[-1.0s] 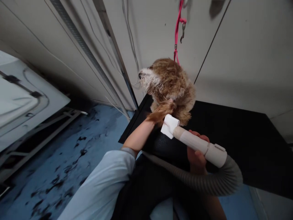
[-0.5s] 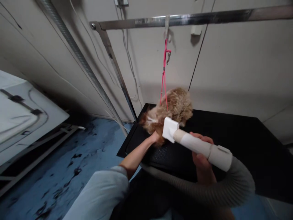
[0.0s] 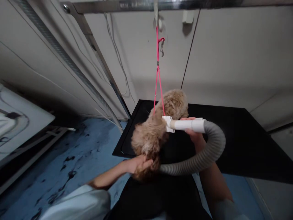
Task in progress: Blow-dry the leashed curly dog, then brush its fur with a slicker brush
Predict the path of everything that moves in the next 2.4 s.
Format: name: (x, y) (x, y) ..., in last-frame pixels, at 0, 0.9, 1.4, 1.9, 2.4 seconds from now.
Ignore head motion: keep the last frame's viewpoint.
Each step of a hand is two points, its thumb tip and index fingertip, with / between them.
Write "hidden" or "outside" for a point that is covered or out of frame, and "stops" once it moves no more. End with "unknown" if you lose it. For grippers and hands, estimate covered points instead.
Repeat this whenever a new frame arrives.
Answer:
white dryer nozzle with grey ribbed hose: (204, 122) (204, 92) (194, 77) (205, 80) (222, 86)
curly light-brown dog: (158, 127) (170, 123) (171, 124) (175, 126) (179, 129)
pink grooming leash: (158, 70) (159, 69) (160, 69) (162, 69) (164, 68)
left hand: (151, 158)/(150, 164) (167, 116)/(165, 119) (167, 113)/(165, 123) (169, 113)/(168, 122) (174, 114)/(177, 119)

